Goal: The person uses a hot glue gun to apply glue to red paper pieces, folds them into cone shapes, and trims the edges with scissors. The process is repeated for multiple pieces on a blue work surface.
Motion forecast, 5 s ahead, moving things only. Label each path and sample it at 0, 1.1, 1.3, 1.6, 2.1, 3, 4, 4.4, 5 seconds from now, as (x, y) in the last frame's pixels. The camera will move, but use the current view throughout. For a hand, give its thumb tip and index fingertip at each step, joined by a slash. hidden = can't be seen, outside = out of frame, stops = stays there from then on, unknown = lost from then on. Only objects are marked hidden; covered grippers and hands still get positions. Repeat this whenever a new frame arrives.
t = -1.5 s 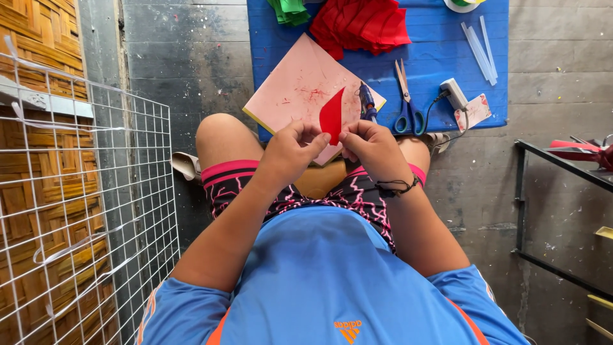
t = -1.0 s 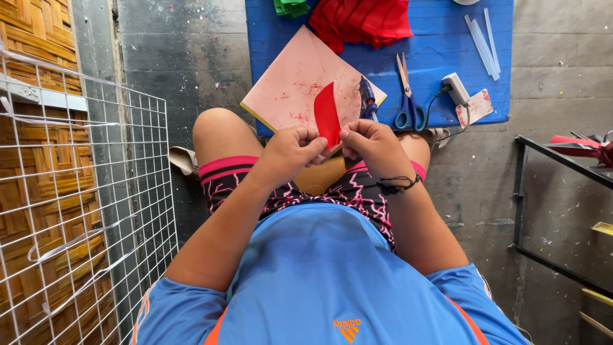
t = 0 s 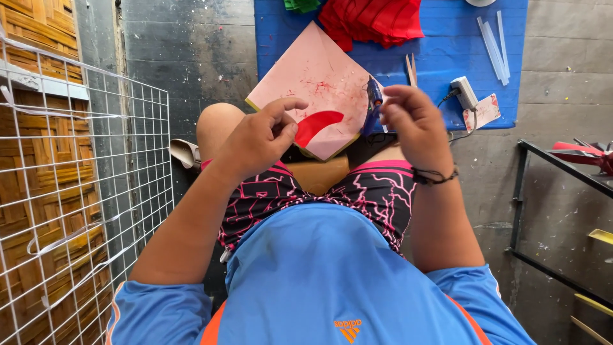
left hand: (290, 129)/(303, 108) (306, 116)/(316, 119) (305, 115)/(316, 118) (309, 115)/(319, 118) (307, 115)/(315, 118) (309, 118)/(316, 117) stops
right hand: (392, 109)/(385, 90) (328, 116)/(325, 115) (327, 119)/(326, 116) (325, 123)/(325, 122) (330, 125)/(324, 120) (330, 125)/(321, 121) (335, 124)/(325, 117) (338, 122)/(328, 113) (335, 120)/(323, 117)

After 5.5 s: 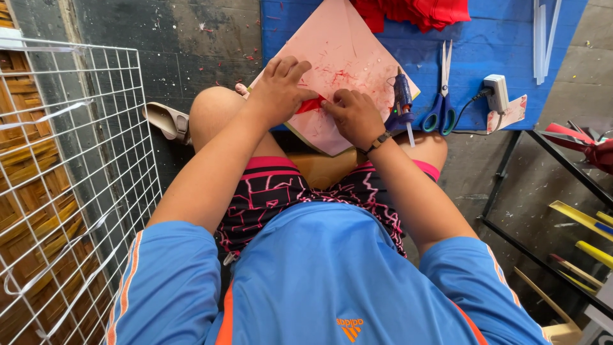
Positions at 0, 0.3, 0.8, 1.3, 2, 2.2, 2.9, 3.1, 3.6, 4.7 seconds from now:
red paper piece: (309, 104) (309, 103) (309, 103) (310, 105) (316, 106) (311, 111) (342, 156) (347, 155) (363, 171) (355, 168)
left hand: (306, 96)/(317, 98) (307, 95)/(315, 97) (306, 91)/(317, 94) (310, 98)/(318, 101) (314, 93)/(312, 97) (316, 99)/(316, 96) (338, 143)/(336, 135) (340, 144)/(338, 137) (366, 178)/(355, 146) (366, 184)/(354, 151)
right hand: (333, 108)/(323, 105) (336, 111)/(324, 104) (336, 112)/(323, 104) (340, 111)/(328, 104) (338, 124)/(333, 108) (342, 134)/(344, 121) (375, 170)/(384, 148) (362, 193)/(366, 184) (376, 193)/(393, 185) (370, 186)/(371, 186)

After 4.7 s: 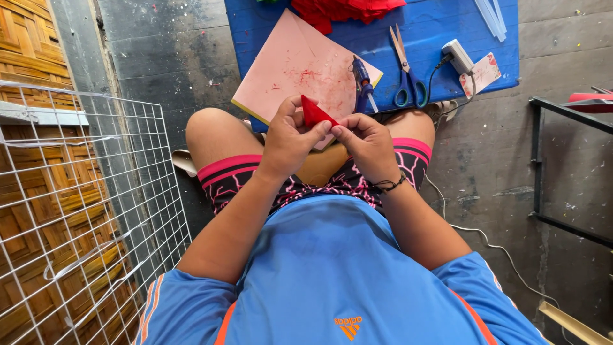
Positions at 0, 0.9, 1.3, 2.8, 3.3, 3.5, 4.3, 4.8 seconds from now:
red paper piece: (316, 113) (316, 106) (318, 101) (332, 102) (329, 102) (333, 107) (327, 113) (323, 116)
left hand: (329, 125)/(314, 101) (326, 120)/(307, 90) (326, 117)/(306, 83) (329, 120)/(313, 74) (327, 118)/(317, 86) (331, 122)/(324, 91) (329, 126)/(332, 125) (331, 128)/(334, 122)
right hand: (333, 126)/(335, 128) (335, 129)/(334, 126) (336, 124)/(334, 125) (336, 115)/(340, 117) (347, 113)/(342, 108) (349, 96)/(348, 91) (344, 102)/(349, 98) (341, 117)/(334, 115)

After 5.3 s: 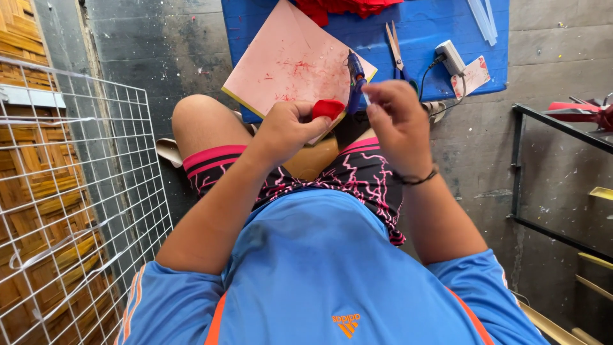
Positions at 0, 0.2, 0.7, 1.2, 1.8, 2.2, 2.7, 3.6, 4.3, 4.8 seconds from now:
red paper piece: (328, 109) (331, 110) (333, 121) (333, 119) (335, 107) (336, 107) (327, 116) (300, 123) (287, 123) (292, 120)
blue-handled scissors: (399, 68) (399, 68) (399, 68) (399, 68) (399, 68) (399, 68) (399, 68) (399, 68) (399, 63) (395, 104)
left hand: (331, 124)/(333, 121) (333, 127)/(335, 125) (340, 97)/(344, 109) (337, 85)/(337, 104) (334, 123)/(331, 126) (327, 118)/(327, 122) (326, 125)/(325, 120) (304, 123)/(302, 120) (291, 121)/(289, 117) (304, 128)/(292, 112)
right hand: (371, 105)/(363, 87) (347, 115)/(343, 111) (341, 117)/(344, 124) (341, 119)/(344, 126) (344, 111)/(346, 118) (336, 115)/(341, 123) (337, 106)/(340, 114) (428, 94)/(426, 85) (399, 88)/(415, 78) (384, 156)/(389, 99)

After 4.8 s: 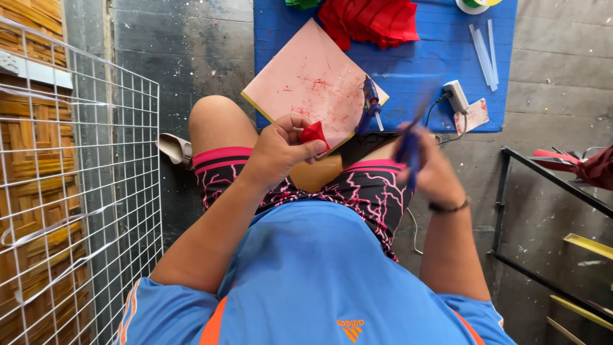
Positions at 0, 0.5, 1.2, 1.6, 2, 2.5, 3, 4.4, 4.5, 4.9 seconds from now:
red paper piece: (313, 135) (313, 142) (313, 140) (315, 144) (322, 147) (322, 144) (318, 140) (310, 138) (306, 137) (299, 140)
blue-handled scissors: (414, 134) (332, 177) (356, 155) (334, 172) (331, 167) (346, 153) (340, 169) (376, 156) (390, 145) (456, 114)
left hand: (324, 144)/(313, 128) (326, 154)/(312, 133) (322, 149)/(309, 132) (319, 140)/(316, 135) (322, 141)/(322, 137) (319, 139)/(320, 135) (326, 150)/(315, 132) (321, 149)/(308, 126) (315, 146)/(303, 126) (305, 147)/(298, 130)
right hand: (392, 180)/(401, 128) (342, 235)/(328, 172) (343, 194)/(343, 156) (334, 217)/(324, 173) (324, 212)/(319, 170) (329, 187)/(333, 161) (337, 213)/(328, 172) (344, 193)/(352, 152) (361, 172)/(366, 158) (408, 137)/(432, 119)

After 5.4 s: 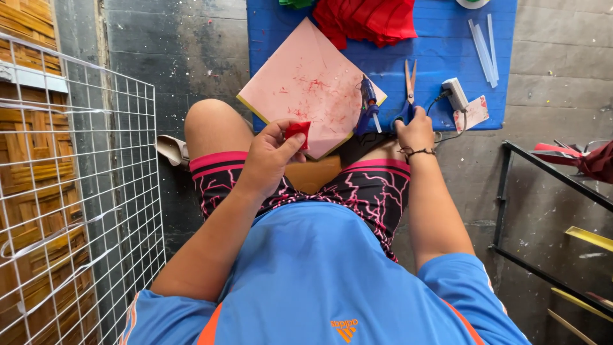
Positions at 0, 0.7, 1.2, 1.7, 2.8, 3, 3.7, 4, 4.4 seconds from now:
red paper piece: (298, 133) (323, 134) (368, 59) hidden hidden hidden hidden hidden hidden
red paper piece: hidden hidden hidden hidden (405, 18) (363, 26) (296, 101) stops
blue hot glue gun: (369, 103) (369, 103) (369, 103) (369, 103) (369, 103) (369, 103) (369, 103) (369, 103) (386, 96)
left hand: (302, 136)/(299, 122) (315, 141)/(306, 116) (278, 157)/(279, 142) (266, 174)/(266, 153) (204, 154)/(190, 135) (210, 147)/(201, 130) (281, 118)/(289, 113) (300, 114)/(300, 93) (300, 118)/(295, 87)
right hand: (398, 121)/(415, 109) (332, 133)/(331, 136) (382, 69)/(382, 62) outside (409, 24)/(408, 19) (366, 36)/(365, 31) (315, 131)/(311, 123) (352, 152)/(365, 165) (377, 117)/(387, 115)

